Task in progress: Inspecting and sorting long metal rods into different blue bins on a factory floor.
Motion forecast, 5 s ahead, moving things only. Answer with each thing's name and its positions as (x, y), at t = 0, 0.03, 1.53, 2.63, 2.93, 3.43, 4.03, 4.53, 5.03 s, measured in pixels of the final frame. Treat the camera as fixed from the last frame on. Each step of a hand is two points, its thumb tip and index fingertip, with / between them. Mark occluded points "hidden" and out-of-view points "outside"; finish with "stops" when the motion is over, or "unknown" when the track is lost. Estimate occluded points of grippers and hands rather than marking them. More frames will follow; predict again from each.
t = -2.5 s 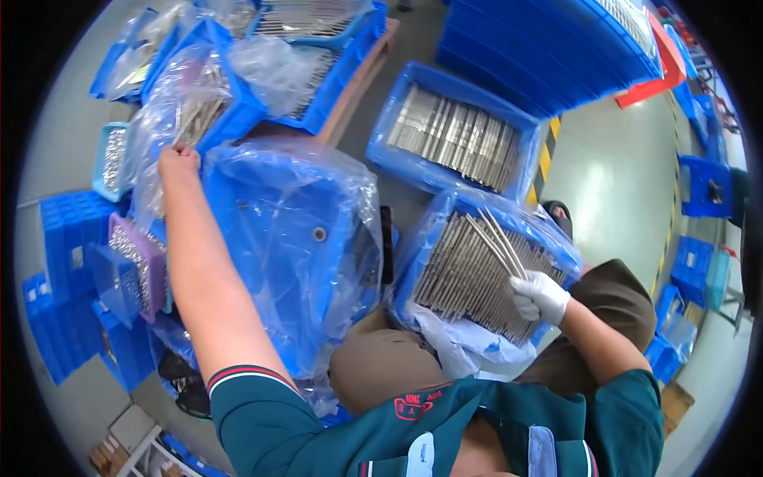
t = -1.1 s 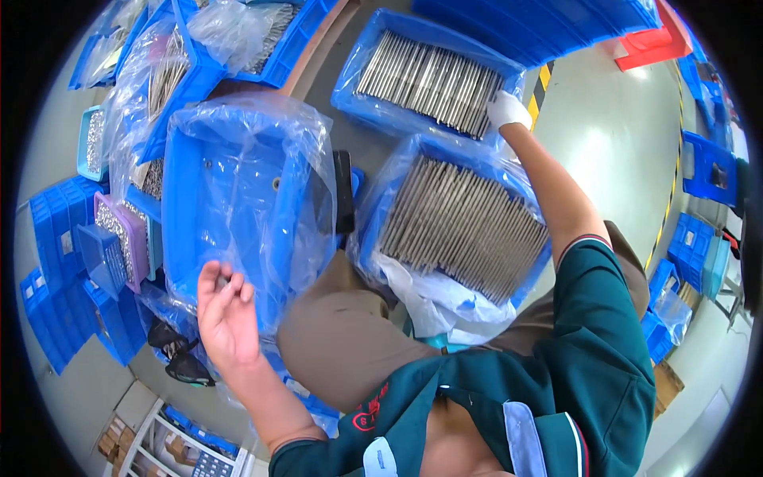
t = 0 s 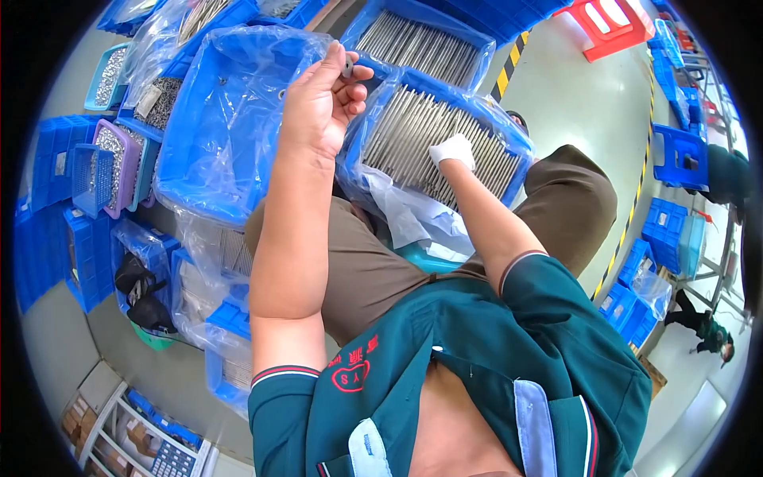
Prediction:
small metal ring gauge: (347, 68) (347, 68) (334, 64) (359, 72) (369, 69) (388, 64) (414, 59) (431, 75) (418, 61)
bunch of long metal rods: hidden hidden hidden (465, 156) (510, 93) (479, 43) (481, 85) (478, 92) (466, 93)
left hand: (336, 47)/(352, 60) (336, 47)/(352, 60) (324, 43)/(342, 52) (348, 53)/(363, 65) (409, 74)/(428, 85) (395, 41)/(409, 49) (412, 46)/(416, 50) (435, 71)/(428, 59) (422, 57)/(420, 52)
right hand: (441, 146)/(451, 147) (443, 145)/(451, 146) (447, 136)/(455, 136) (478, 121)/(475, 131) (559, 62)/(542, 75) (473, 91)/(464, 98) (500, 118)/(500, 122) (497, 125)/(492, 130) (493, 122)/(492, 133)

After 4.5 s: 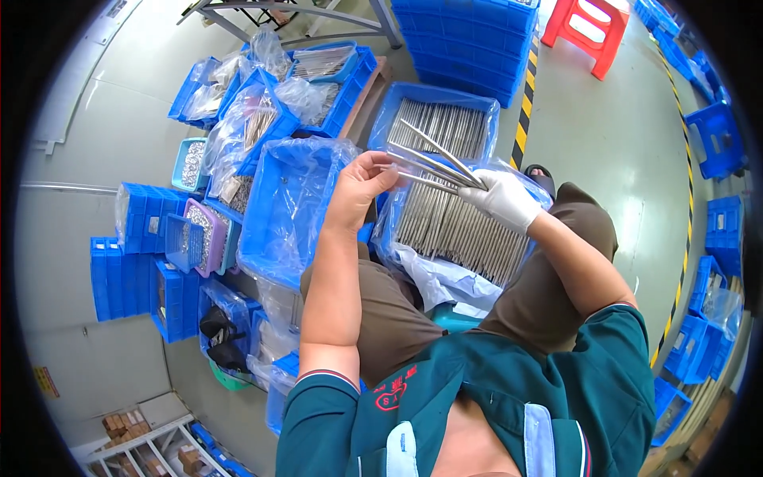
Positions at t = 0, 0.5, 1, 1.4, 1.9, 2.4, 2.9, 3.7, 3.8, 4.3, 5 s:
small metal ring gauge: (392, 169) (379, 163) (403, 171) (373, 160) (394, 181) (377, 166) (394, 178) (354, 154) stops
bunch of long metal rods: (444, 167) (434, 172) (439, 171) (437, 183) (430, 195) (428, 206) (430, 216) (470, 146) (472, 141) (472, 140) (482, 137)
left hand: (390, 166)/(390, 157) (377, 160)/(383, 154) (404, 175)/(399, 161) (368, 159)/(372, 159) (396, 181)/(396, 167) (368, 160)/(378, 160) (397, 178)/(400, 168) (347, 148)/(355, 148) (345, 150)/(354, 151) (352, 147)/(363, 151) (350, 152)/(361, 153)
right hand: (464, 190)/(468, 195) (458, 189)/(469, 197) (461, 191)/(470, 190) (462, 199)/(471, 199) (458, 205)/(466, 206) (454, 217)/(468, 217) (452, 222)/(466, 225) (466, 152)/(463, 155) (468, 145)/(464, 147) (470, 136)/(468, 139) (480, 132)/(484, 131)

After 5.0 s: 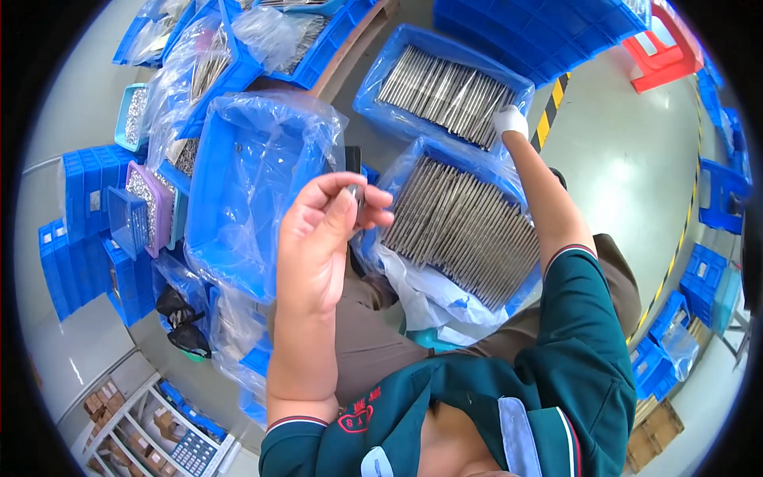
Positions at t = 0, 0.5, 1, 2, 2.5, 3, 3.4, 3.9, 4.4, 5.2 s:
small metal ring gauge: (355, 197) (336, 199) (322, 209) hidden hidden hidden hidden hidden (440, 191) (409, 222)
bunch of long metal rods: hidden hidden hidden hidden hidden (498, 198) (487, 225) (511, 228) (503, 187) (481, 211)
left hand: (345, 193)/(360, 179) (323, 195)/(341, 189) (310, 195)/(326, 195) (306, 204)/(328, 204) (276, 184)/(304, 182) (259, 177)/(287, 179) (282, 171)/(309, 167) (395, 192)/(416, 207) (418, 175)/(444, 186) (426, 215)/(439, 200)
right hand: (499, 113)/(502, 110) (504, 145)/(504, 141) (489, 237)/(502, 235) (483, 227)/(493, 228) (481, 206)/(492, 204) (497, 212)/(505, 213) (495, 219)/(491, 221) (509, 212)/(499, 225) (470, 244)/(459, 250) (493, 256)/(486, 259)

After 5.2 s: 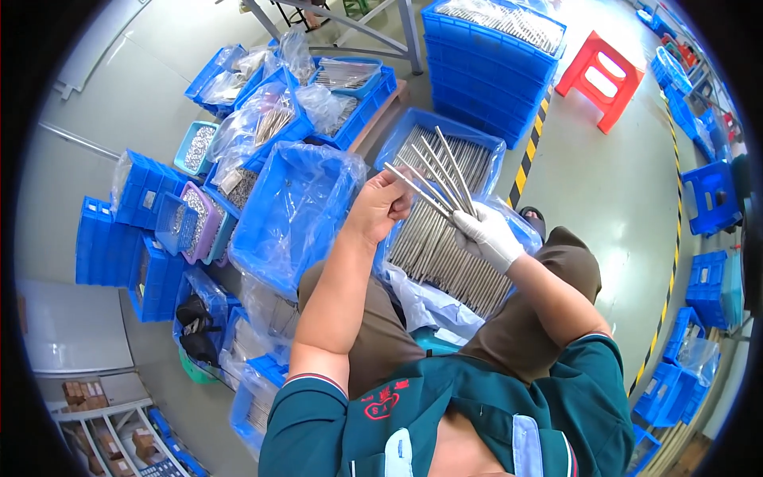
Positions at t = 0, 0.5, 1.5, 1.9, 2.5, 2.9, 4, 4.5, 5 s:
bunch of long metal rods: (444, 185) (457, 182) (484, 176) (452, 199) (426, 239) (494, 170) (495, 181) (473, 219) (428, 274)
single long metal rod: hidden hidden hidden (428, 196) (397, 162) (458, 164) hidden hidden hidden
left hand: (408, 177)/(416, 174) (342, 144)/(352, 150) (482, 234)/(510, 217) (389, 164)/(399, 166) (337, 135)/(349, 142) (424, 178)/(429, 175) (471, 199)/(490, 201) (433, 203)/(429, 215) (427, 208)/(416, 214)
right hand: (456, 213)/(455, 222) (465, 207)/(466, 219) (479, 197)/(475, 208) (458, 241)/(465, 252) (459, 268)/(451, 277) (481, 183)/(464, 185) (466, 189)/(473, 182) (515, 178)/(497, 190) (434, 278)/(430, 299)

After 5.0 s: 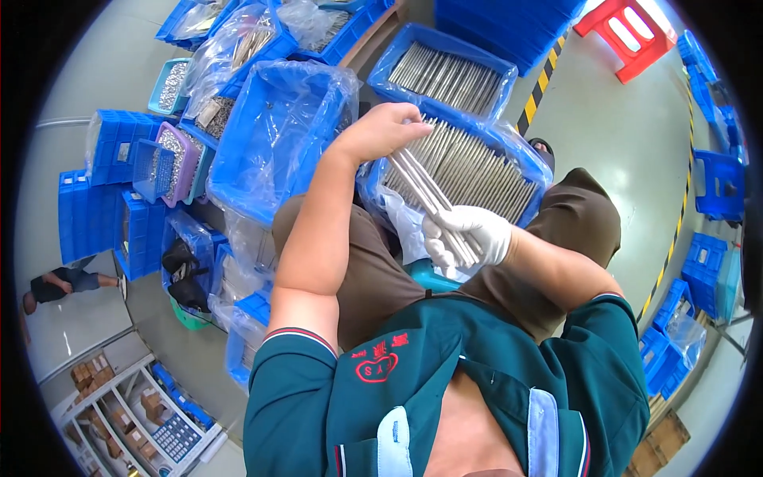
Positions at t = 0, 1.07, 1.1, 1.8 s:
small metal ring gauge: hidden (390, 86) (392, 86) (406, 98)
bunch of long metal rods: (434, 205) (463, 93) (462, 94) (465, 100)
left hand: (434, 127)/(420, 134) (380, 70)/(396, 84) (380, 70)/(397, 85) (403, 88)/(410, 86)
right hand: (443, 211)/(436, 234) (490, 129)/(496, 127) (490, 130)/(497, 128) (487, 140)/(492, 137)

